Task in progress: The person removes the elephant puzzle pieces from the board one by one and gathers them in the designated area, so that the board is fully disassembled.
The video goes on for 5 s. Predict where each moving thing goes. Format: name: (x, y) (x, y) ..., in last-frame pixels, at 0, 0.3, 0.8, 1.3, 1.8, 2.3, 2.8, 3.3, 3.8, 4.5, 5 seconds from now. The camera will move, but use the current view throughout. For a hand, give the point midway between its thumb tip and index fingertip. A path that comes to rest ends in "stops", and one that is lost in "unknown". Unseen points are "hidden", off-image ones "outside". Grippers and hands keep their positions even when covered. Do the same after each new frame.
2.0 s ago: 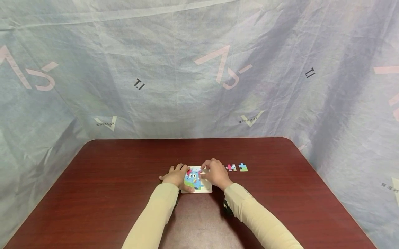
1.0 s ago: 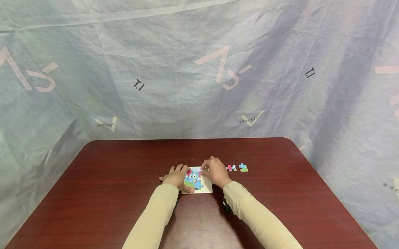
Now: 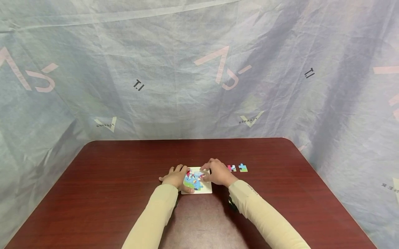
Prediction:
light blue puzzle piece with pink tabs: (198, 176) (197, 176) (201, 174) (208, 172) (216, 175) (220, 179) (220, 180) (220, 182) hidden hidden hidden
right hand: (203, 175) (203, 177) (206, 174) (213, 174) (221, 177) (225, 181) (226, 181) (219, 176) (210, 175) (202, 177) (199, 180)

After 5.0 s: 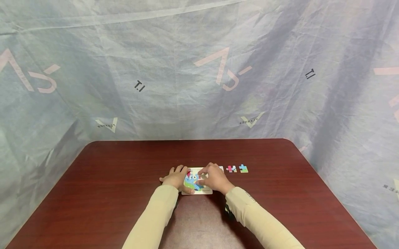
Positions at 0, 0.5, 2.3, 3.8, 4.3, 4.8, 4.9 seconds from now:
blue puzzle piece with elephant eye: (196, 179) (196, 179) (199, 176) (201, 173) (207, 172) (217, 171) (219, 171)
right hand: (200, 180) (200, 181) (203, 179) (205, 175) (211, 173) (221, 172) (224, 173)

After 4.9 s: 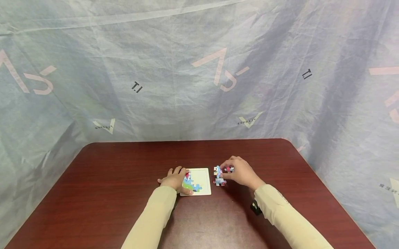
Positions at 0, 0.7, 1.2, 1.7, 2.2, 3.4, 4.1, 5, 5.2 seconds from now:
blue puzzle piece with elephant eye: (218, 172) (230, 179) (234, 181) stops
right hand: (222, 173) (235, 180) (238, 182) (237, 179) (229, 180) (203, 187) (200, 189) (203, 186) (203, 185)

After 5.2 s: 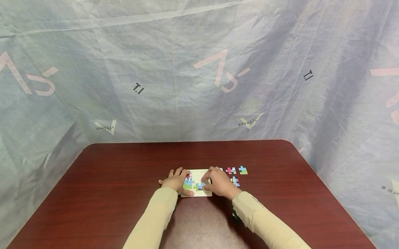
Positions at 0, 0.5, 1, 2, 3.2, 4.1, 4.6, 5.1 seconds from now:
green and blue puzzle piece: (199, 187) (200, 187) (200, 186) (205, 181) (226, 178) (245, 180) (248, 182) (247, 183)
right hand: (204, 186) (204, 188) (204, 189) (210, 183) (233, 180) (249, 181) stops

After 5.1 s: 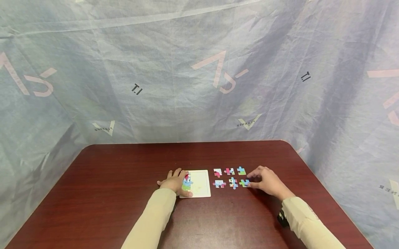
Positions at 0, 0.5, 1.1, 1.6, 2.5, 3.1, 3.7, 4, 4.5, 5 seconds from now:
right hand: (250, 182) (242, 178) (232, 177) (220, 180) (201, 180) (195, 181) stops

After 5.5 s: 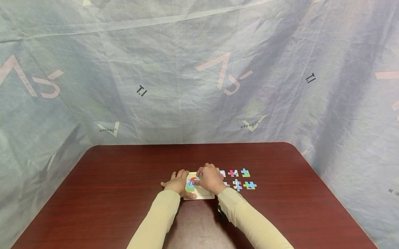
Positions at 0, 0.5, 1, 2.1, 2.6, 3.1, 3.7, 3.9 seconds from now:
yellow and pink puzzle piece: (193, 178) (196, 179) (198, 180) (206, 178) (215, 179) (223, 186) (225, 194) (225, 195)
right hand: (197, 181) (202, 180) (202, 181) (209, 179) (218, 180) (227, 187) (230, 193) (230, 195)

